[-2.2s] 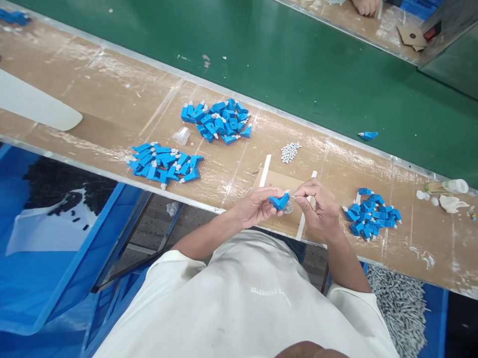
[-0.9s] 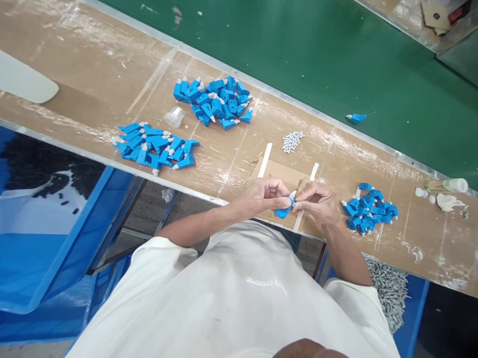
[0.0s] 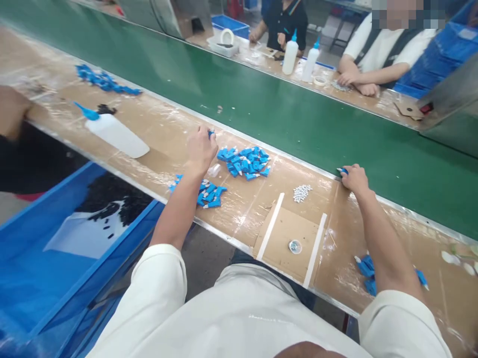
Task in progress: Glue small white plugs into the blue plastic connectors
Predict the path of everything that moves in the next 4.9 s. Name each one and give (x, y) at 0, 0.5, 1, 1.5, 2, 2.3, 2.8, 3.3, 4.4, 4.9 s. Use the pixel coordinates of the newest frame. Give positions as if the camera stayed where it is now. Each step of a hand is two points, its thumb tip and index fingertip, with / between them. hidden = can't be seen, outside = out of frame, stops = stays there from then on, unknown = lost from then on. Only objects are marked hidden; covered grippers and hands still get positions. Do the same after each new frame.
blue plastic connector: (211, 133) (222, 139) (235, 146) stops
blue plastic connector: (343, 172) (343, 173) (327, 209) (321, 216) (297, 213) (285, 212) (285, 213) (284, 214) (280, 214) (279, 215)
thin wooden glue stick: hidden hidden hidden hidden (311, 231) (302, 243) (302, 247) (303, 246) (299, 243) (297, 242)
left hand: (215, 136)/(212, 133) (238, 137)/(240, 139) (314, 213)/(315, 201) (321, 215)/(318, 212) (296, 213)/(298, 205) (285, 211)/(286, 205) (285, 210)/(286, 208) (284, 212)/(285, 209) (282, 212)/(280, 211) (281, 211)/(280, 210)
right hand: (341, 174)/(338, 172) (333, 173)/(332, 172) (330, 212)/(315, 205) (315, 215)/(318, 206) (305, 237)/(306, 231) (295, 245)/(297, 241) (297, 245)/(297, 247) (301, 244)/(296, 244) (298, 242)/(292, 243) (296, 243)/(292, 243)

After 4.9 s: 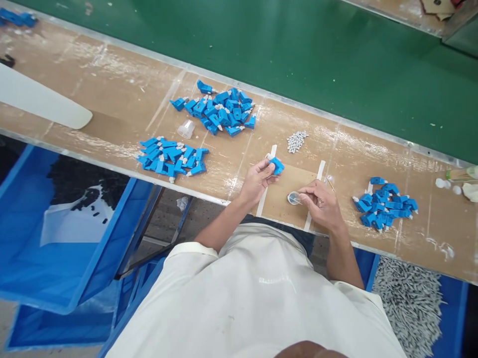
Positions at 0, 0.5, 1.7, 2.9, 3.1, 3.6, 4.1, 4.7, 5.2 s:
blue plastic connector: (276, 166) (276, 166) (275, 167) (279, 169) (284, 180) (297, 196) (296, 198) (295, 201) (284, 195)
thin wooden glue stick: (300, 194) (301, 200) (304, 203) (299, 197) (306, 192) (315, 197) (315, 194) (313, 197) (306, 194)
left hand: (279, 163)/(278, 163) (278, 165)/(277, 165) (278, 165)/(275, 165) (281, 165)/(282, 165) (287, 176)/(290, 176) (299, 191)/(303, 198) (299, 193)/(303, 200) (298, 195)/(301, 202) (285, 190)/(292, 194)
right hand: (299, 194)/(295, 196) (299, 205)/(296, 203) (300, 205)/(295, 203) (296, 197)/(292, 200) (308, 190)/(307, 196) (326, 197)/(321, 200) (320, 195)/(316, 196) (316, 198)/(312, 198) (313, 195)/(307, 196)

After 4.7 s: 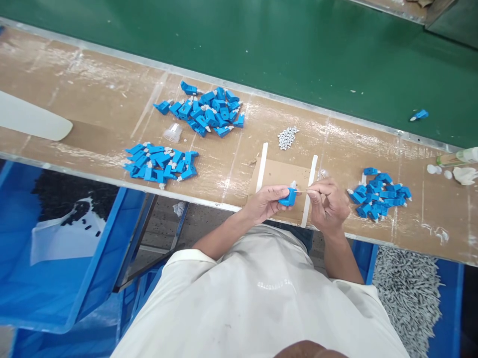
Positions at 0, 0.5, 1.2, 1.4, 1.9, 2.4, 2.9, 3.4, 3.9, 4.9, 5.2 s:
blue plastic connector: (288, 197) (277, 192) (269, 192) (268, 190) (268, 189) (292, 188) (285, 189) (280, 196) (279, 196) (290, 206) (285, 200)
small white plug: hidden hidden hidden (301, 133) (308, 139) (305, 181) (300, 188) (294, 194) (290, 193) (297, 199) hidden
left hand: (290, 191)/(295, 197) (278, 187)/(285, 190) (269, 189)/(275, 192) (270, 187)/(277, 191) (270, 185)/(275, 187) (293, 181)/(296, 183) (288, 181)/(288, 186) (288, 187)/(287, 193) (283, 189)/(285, 192) (295, 197)/(291, 204) (291, 189)/(286, 195)
right hand: (309, 192)/(305, 193) (306, 190)/(301, 191) (303, 136)/(299, 137) (301, 131)/(297, 135) (303, 141)/(305, 144) (307, 177)/(304, 181) (300, 186)/(303, 187) (298, 194)/(293, 196) (294, 193)/(288, 198) (298, 201)/(299, 197) (293, 196)/(295, 193)

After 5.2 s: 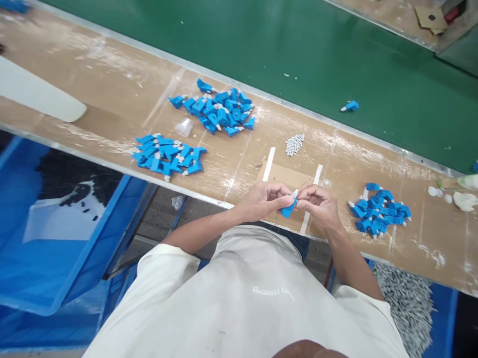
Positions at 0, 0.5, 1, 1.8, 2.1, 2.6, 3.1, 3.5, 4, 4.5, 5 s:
blue plastic connector: (289, 206) (213, 110) (246, 137) (244, 130) stops
blue plastic connector: (350, 106) (350, 106) (337, 97) (315, 181) (300, 189) (277, 187) (277, 187) (283, 197) (289, 202) stops
thin wooden glue stick: hidden hidden hidden hidden (315, 196) (300, 198) (296, 199) (309, 196) (306, 200) stops
left hand: (295, 196)/(289, 201) (226, 105)/(227, 109) (261, 157)/(263, 157) (313, 188)/(309, 178) (297, 188)/(296, 186) (279, 185)/(269, 182) (278, 183)/(279, 180) (286, 191)/(285, 193) (291, 196)/(289, 199) stops
right hand: (296, 202)/(298, 200) (340, 137)/(340, 135) (339, 105)/(333, 105) (307, 187)/(310, 182) (308, 197)/(314, 187) (295, 200)/(295, 199) (295, 201)/(291, 206) (319, 194)/(317, 194) (319, 201)/(317, 198) (314, 201)/(310, 198) (310, 203)/(306, 201)

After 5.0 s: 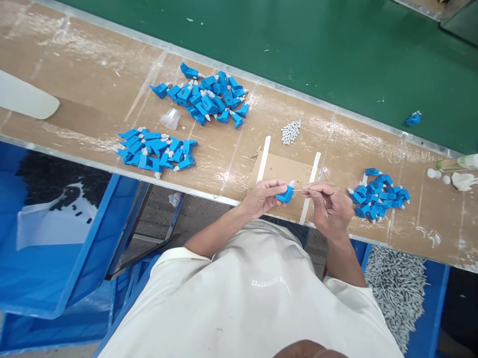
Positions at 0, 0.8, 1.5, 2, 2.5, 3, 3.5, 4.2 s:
blue plastic connector: (285, 194) (268, 190) (267, 189) (266, 184) (275, 188) stops
thin wooden glue stick: (302, 190) (315, 179) (308, 167) (302, 157) hidden hidden hidden hidden
small white plug: hidden hidden (293, 142) (296, 162) (293, 183) (289, 185) (283, 184) (283, 185)
left hand: (289, 187)/(288, 191) (272, 183)/(270, 184) (270, 184)/(270, 184) (268, 180)/(268, 177) (276, 184)/(278, 182) (276, 181)/(279, 180) (274, 182)/(275, 177) (277, 184)/(277, 179)
right hand: (311, 193)/(306, 191) (308, 178)/(304, 166) (295, 142)/(291, 147) (294, 162)/(293, 159) (295, 186)/(292, 180) (290, 189)/(290, 183) (284, 186)/(284, 184) (279, 189)/(284, 186)

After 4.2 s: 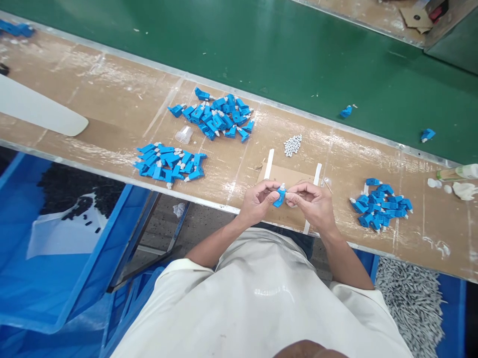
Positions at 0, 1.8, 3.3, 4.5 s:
blue plastic connector: (347, 111) hidden (276, 177) (286, 187)
right hand: (283, 198)/(287, 196) (353, 200)/(346, 202) (293, 195)/(289, 196) (297, 199)/(291, 198)

